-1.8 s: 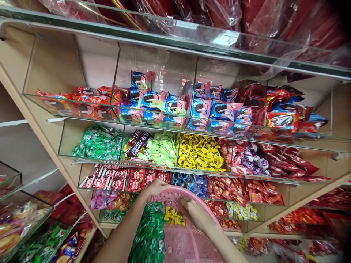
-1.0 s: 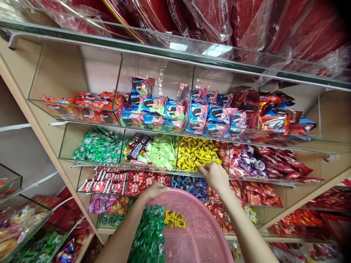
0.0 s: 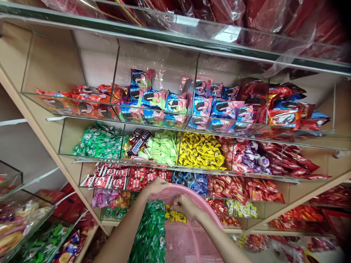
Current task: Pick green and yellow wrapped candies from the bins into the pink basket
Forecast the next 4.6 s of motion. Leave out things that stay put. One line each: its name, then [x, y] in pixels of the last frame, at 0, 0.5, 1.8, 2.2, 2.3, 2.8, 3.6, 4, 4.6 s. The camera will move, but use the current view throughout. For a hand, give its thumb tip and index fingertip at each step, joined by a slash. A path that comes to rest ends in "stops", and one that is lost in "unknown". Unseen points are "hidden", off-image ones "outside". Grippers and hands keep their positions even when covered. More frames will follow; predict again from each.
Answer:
yellow wrapped candy: hidden hidden [177, 189] [177, 208] [176, 210] hidden hidden hidden hidden
right hand: [171, 207]/[177, 212] [174, 196]/[177, 203] [183, 180]/[183, 185] [180, 203]/[183, 206] [179, 204]/[181, 209] [171, 211]/[169, 208] [171, 213]/[173, 209] [168, 207]/[173, 206] [177, 178]/[179, 185]

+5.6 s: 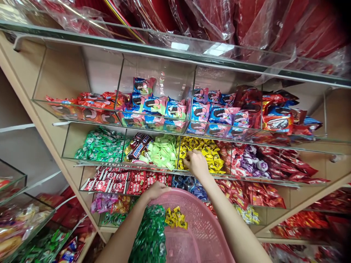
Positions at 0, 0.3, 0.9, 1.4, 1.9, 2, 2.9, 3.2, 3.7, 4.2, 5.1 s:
yellow wrapped candy: [186, 159] [181, 166] [171, 211] hidden hidden hidden hidden hidden hidden hidden hidden
yellow wrapped candy: hidden hidden hidden hidden [190, 162] [189, 162] [179, 207] [181, 212] [182, 215] hidden hidden
right hand: [186, 159]/[188, 158] [183, 171]/[182, 170] [175, 213]/[177, 209] [174, 198]/[180, 200] [192, 159]/[196, 162] [192, 158]/[195, 161] [184, 209]/[185, 210] [188, 212]/[187, 212] [187, 216]/[185, 215] [185, 209]/[187, 210] [191, 163]/[192, 162]

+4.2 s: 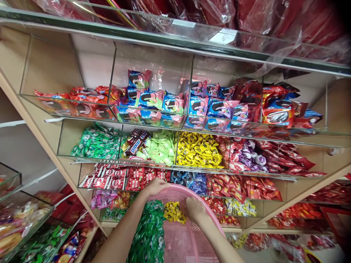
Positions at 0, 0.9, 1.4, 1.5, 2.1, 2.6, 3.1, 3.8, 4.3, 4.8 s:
yellow wrapped candy: hidden [188, 156] [188, 155] [190, 154] [174, 206] [171, 206] hidden hidden hidden hidden
yellow wrapped candy: hidden hidden hidden hidden hidden hidden hidden [189, 156] [189, 157] [170, 204]
right hand: [184, 204]/[185, 205] [189, 159]/[190, 157] [190, 156]/[191, 157] [190, 154]/[192, 156] [179, 213]/[178, 214] [178, 214]/[176, 215] [173, 205]/[175, 206] [185, 162]/[189, 161] [192, 154]/[192, 158] [172, 198]/[173, 204]

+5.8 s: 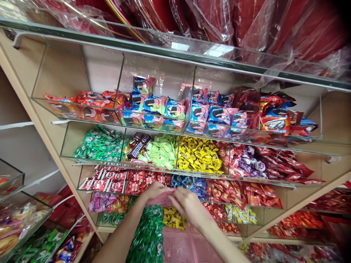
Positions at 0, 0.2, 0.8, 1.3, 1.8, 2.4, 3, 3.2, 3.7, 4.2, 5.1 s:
yellow wrapped candy: hidden hidden [203, 165] [174, 208] [168, 229] stops
yellow wrapped candy: hidden hidden hidden hidden hidden hidden [202, 161] [201, 160] [172, 199] [170, 221] hidden
right hand: [172, 197]/[174, 200] [192, 173]/[191, 172] [205, 161]/[205, 164] [181, 208]/[179, 213] [180, 235]/[176, 241] [175, 223]/[174, 227] [203, 162]/[204, 161] [202, 160]/[203, 163] [180, 200]/[180, 204] [175, 222]/[174, 226] [183, 200]/[182, 201]

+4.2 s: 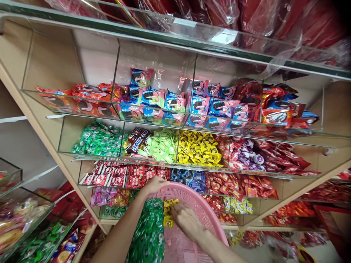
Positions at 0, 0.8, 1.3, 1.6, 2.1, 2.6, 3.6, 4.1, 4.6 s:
yellow wrapped candy: hidden hidden [210, 159] [210, 157] [188, 170] [175, 207] hidden hidden hidden
yellow wrapped candy: hidden hidden hidden hidden hidden hidden [194, 159] [195, 159] [189, 165]
right hand: [175, 214]/[174, 217] [183, 193]/[182, 194] [214, 160]/[212, 160] [213, 157]/[211, 159] [194, 173]/[192, 173] [179, 206]/[178, 211] [194, 158]/[195, 160] [196, 160]/[195, 165] [194, 167]/[192, 171]

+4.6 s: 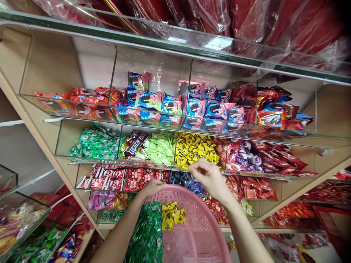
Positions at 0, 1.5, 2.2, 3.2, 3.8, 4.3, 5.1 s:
yellow wrapped candy: hidden hidden [201, 157] [169, 203] hidden hidden hidden
yellow wrapped candy: hidden hidden hidden hidden hidden [197, 154] [172, 192]
right hand: [192, 169]/[189, 173] [192, 176]/[191, 178] [208, 161]/[200, 161] [175, 203]/[171, 203] [183, 179]/[180, 178] [200, 158]/[196, 155] [176, 195]/[173, 193]

